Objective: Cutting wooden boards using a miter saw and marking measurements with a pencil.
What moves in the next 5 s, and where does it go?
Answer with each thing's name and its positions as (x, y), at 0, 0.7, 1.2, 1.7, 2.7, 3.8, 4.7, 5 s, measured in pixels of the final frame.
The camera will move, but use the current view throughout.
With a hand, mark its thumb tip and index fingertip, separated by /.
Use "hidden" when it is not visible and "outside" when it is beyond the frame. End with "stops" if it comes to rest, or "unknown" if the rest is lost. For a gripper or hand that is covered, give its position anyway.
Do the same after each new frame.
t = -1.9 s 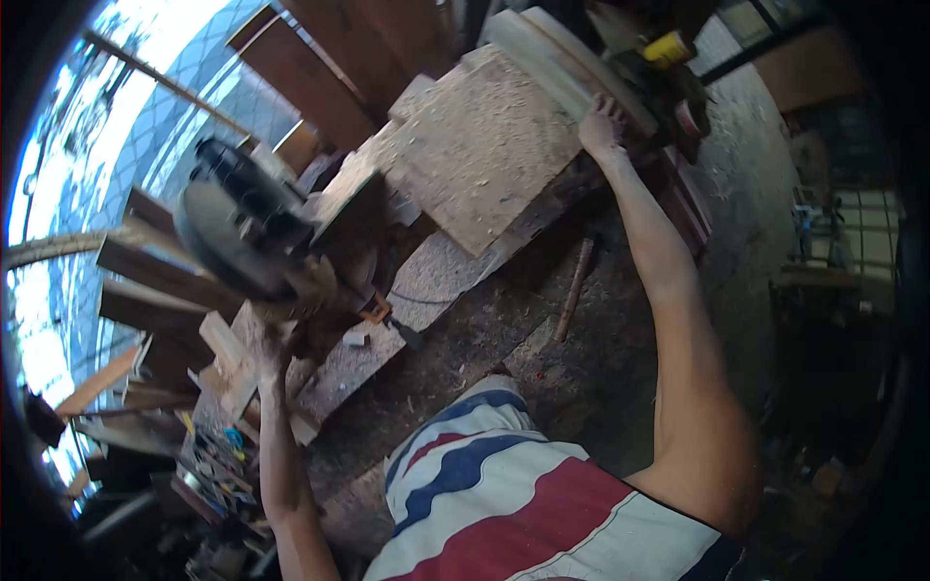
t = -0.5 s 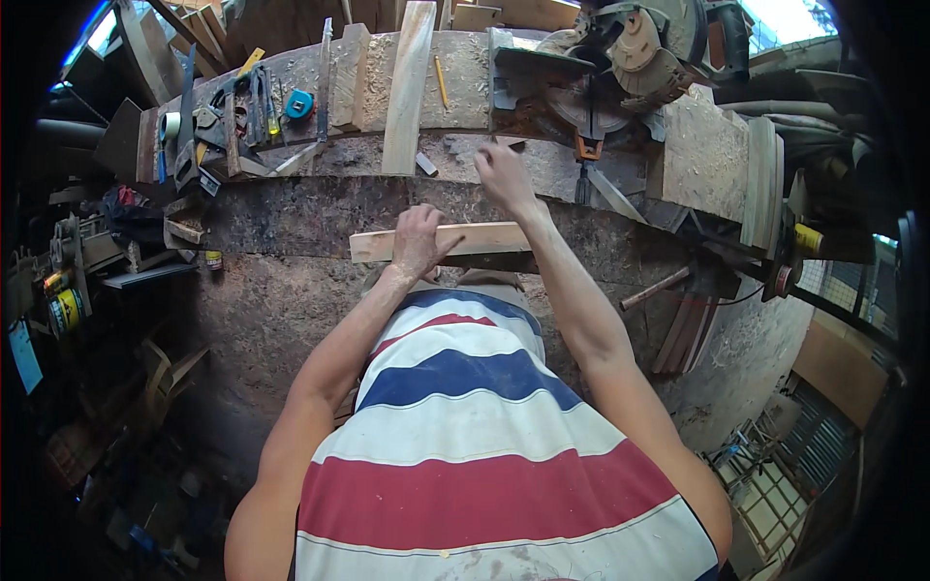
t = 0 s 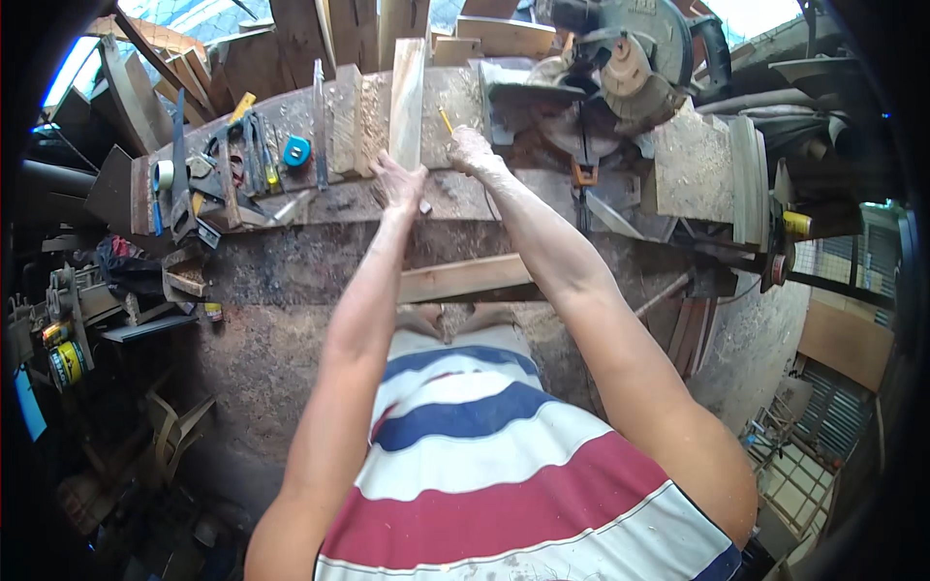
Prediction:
pale wooden board with gray streak: (407, 106) (490, 280) (491, 274) (479, 276) (488, 280) (470, 280) stops
yellow pencil: (448, 122) (595, 306) (546, 255) (544, 247) (554, 261) (583, 247) (570, 244) (563, 243)
left hand: (427, 161)/(382, 146) (415, 303)/(425, 264) (436, 298)/(448, 255) (508, 275)/(527, 244) (511, 285)/(531, 245) (442, 275)/(443, 263) (434, 282)/(442, 258) (430, 285)/(435, 267)
right hand: (451, 140)/(455, 140) (575, 293)/(563, 292) (537, 255)/(542, 251) (535, 255)/(537, 248) (542, 270)/(550, 254) (575, 247)/(575, 241) (571, 255)/(564, 263) (570, 255)/(563, 258)

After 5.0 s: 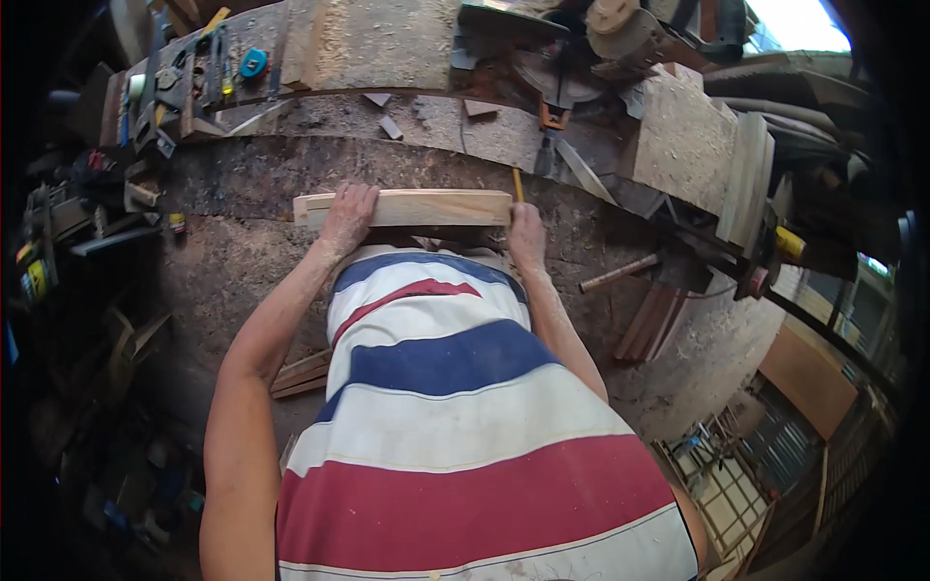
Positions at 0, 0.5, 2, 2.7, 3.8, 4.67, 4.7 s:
short pale wooden board: (400, 198) (358, 199) (339, 204) (390, 216) (446, 223) (344, 171) (344, 171)
pale wooden board with gray streak: (411, 209) (416, 199) (413, 206) (406, 208) (315, 165) (464, 86) (458, 85)
yellow pencil: (517, 187) (479, 168) (317, 102) (394, 47) stops
left hand: (368, 210)/(376, 191) (387, 192)/(386, 185) (400, 197)/(399, 188) (369, 212)/(376, 193) (290, 205)/(279, 176) (483, 108)/(465, 74) (478, 102)/(461, 73)
right hand: (525, 202)/(517, 205) (477, 178)/(479, 174) (323, 113)/(342, 118) (466, 133)/(481, 123) (459, 234)/(461, 208) (449, 127)/(466, 106) (445, 125)/(456, 103)

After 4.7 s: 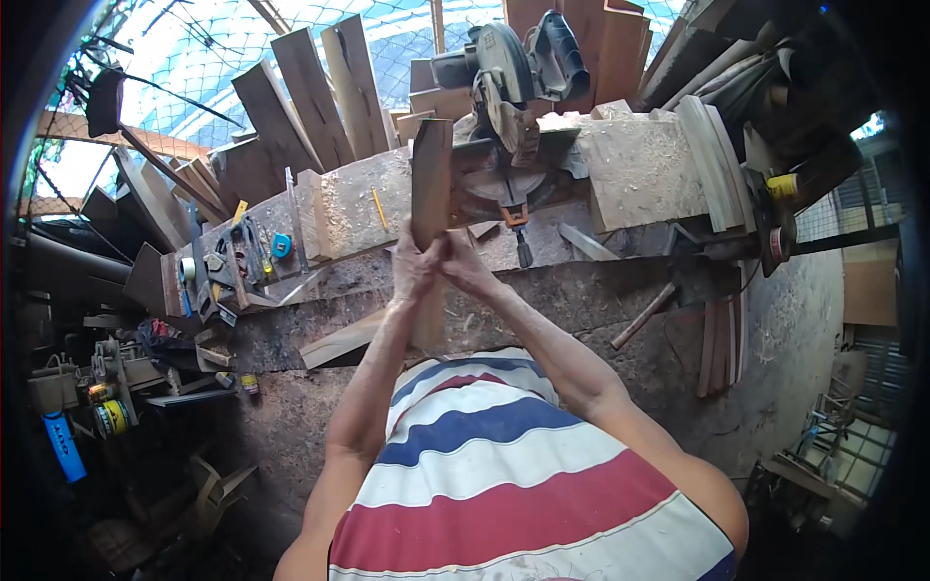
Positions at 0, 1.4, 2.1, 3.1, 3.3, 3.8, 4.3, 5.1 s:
pale wooden board with gray streak: (429, 225) (439, 179) (442, 178) (433, 180) stops
miter saw: (509, 87) (509, 87) (518, 84) (534, 128) stops
left hand: (444, 232)/(426, 215) (421, 198)/(405, 168) (426, 194)/(410, 164) stops
right hand: (431, 259)/(436, 238) (473, 167)/(478, 188) (543, 7)/(564, 24) (588, 77)/(588, 100) (588, 79)/(586, 102) (589, 81)/(588, 103) (587, 76)/(584, 100) (601, 82)/(588, 105)

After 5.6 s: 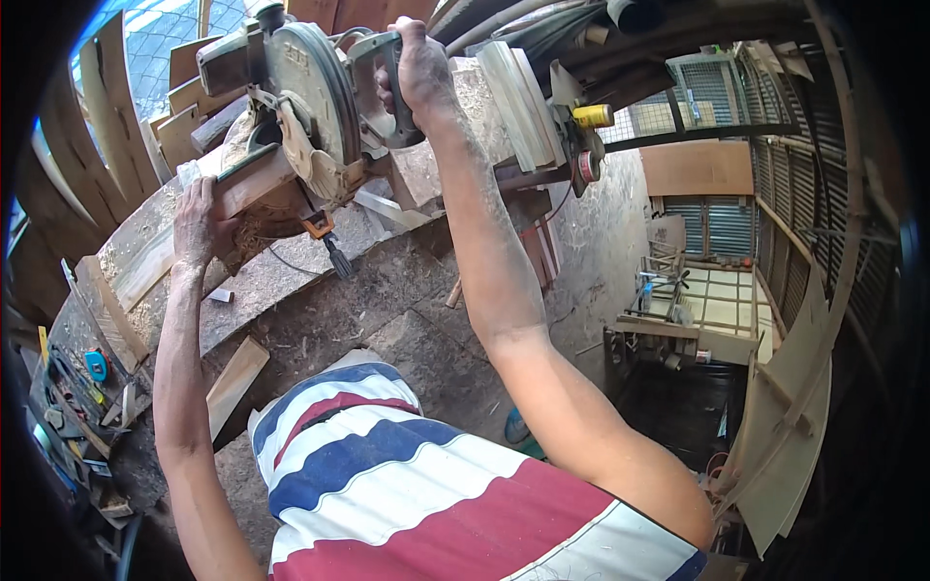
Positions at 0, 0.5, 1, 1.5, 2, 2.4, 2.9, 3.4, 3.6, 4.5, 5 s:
pale wooden board with gray streak: (218, 206) (216, 210) (210, 212) (213, 213) (213, 212) (214, 212) (214, 213) (214, 213) (214, 212) (212, 212) (228, 387)
miter saw: (312, 102) (303, 127) (299, 139) (303, 141) (305, 148) (308, 151) (308, 156) (306, 158) (308, 159) (307, 90) (299, 76)
small wooden offcut block: hidden hidden hidden hidden hidden hidden hidden hidden hidden (361, 126) (312, 166)
left hand: (232, 215)/(212, 174) (238, 213)/(216, 171) (238, 211)/(219, 166) (236, 211)/(218, 163) (234, 209)/(217, 163) (233, 208)/(217, 163) (219, 198)/(216, 164) (235, 208)/(217, 163) (234, 209)/(216, 163) (210, 221)/(176, 162) (241, 407)/(206, 393)
right hand: (416, 13)/(381, 55) (434, 56)/(394, 80) (437, 66)/(405, 102) (439, 78)/(405, 112) (438, 90)/(400, 114) (434, 101)/(405, 124) (431, 112)/(401, 132) (433, 120)/(397, 139) (431, 123)/(396, 142) outside (286, 189)/(313, 165)

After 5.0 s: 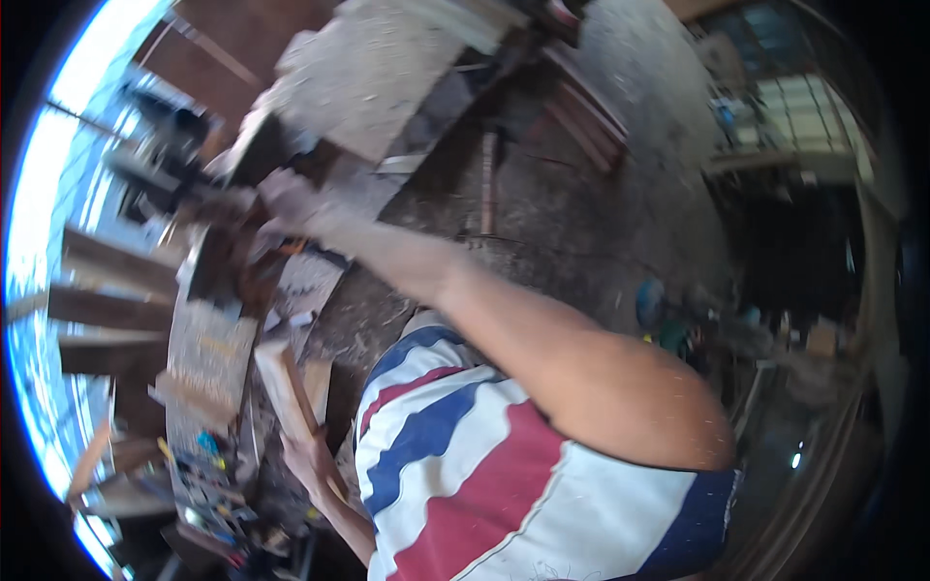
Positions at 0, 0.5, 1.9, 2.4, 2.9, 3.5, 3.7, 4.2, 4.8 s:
pale wooden board with gray streak: (296, 414) (321, 402) (491, 187) (405, 21) (417, 24) stops
small wooden offcut block: (269, 196) (345, 220) (306, 235) stops
left hand: (319, 423)/(290, 423) (338, 426)/(305, 420) (340, 363)/(319, 350) (361, 440)/(357, 443) (419, 449)/(425, 450) (431, 444)/(436, 441) (460, 453)/(465, 447) (536, 399)/(541, 396) (486, 384)/(497, 378)
right hand: (263, 228)/(274, 191) (355, 234)/(373, 223) (538, 234)/(548, 200) (432, 52)/(423, 31) (404, 67)/(400, 47) (484, 279)/(483, 272) (464, 288)/(469, 277) (350, 406)/(349, 401) (469, 337)/(449, 312)

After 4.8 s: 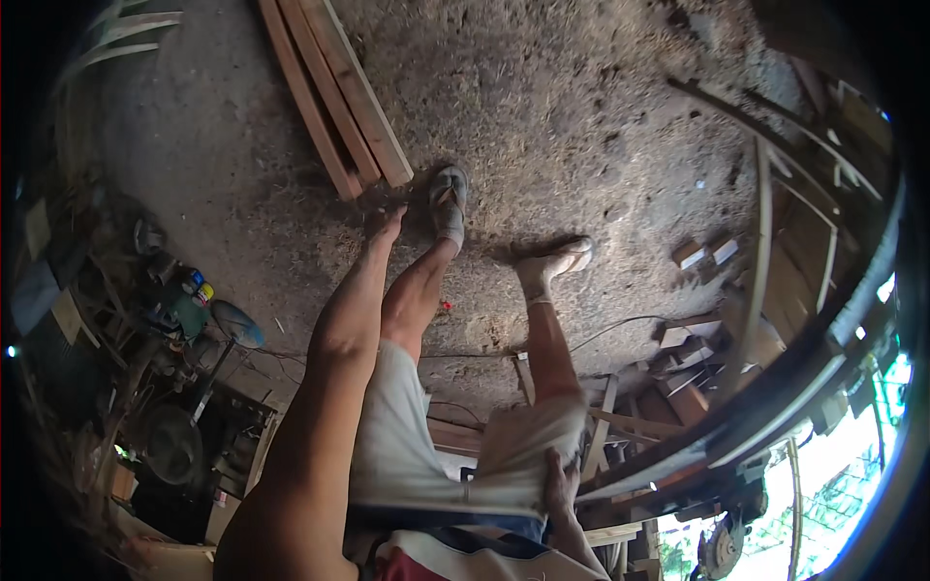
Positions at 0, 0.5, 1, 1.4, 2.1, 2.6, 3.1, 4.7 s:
long pale wooden plank: (363, 87) (392, 64) (660, 580) outside (761, 522) outside outside (764, 522)
left hand: (402, 200)/(385, 204) (421, 175)/(416, 180) (413, 292)/(432, 319) (796, 329)/(732, 255) (755, 545)/(778, 525) (742, 500)/(737, 465) (726, 488)/(715, 442) (832, 395)/(826, 377)
right hand: (549, 454)/(569, 446) (527, 356)/(540, 349) (477, 400)/(495, 349) (577, 509)/(620, 490) (690, 560)/(709, 520) (687, 512)/(683, 496) (654, 498)/(652, 477) (684, 501)/(678, 488)

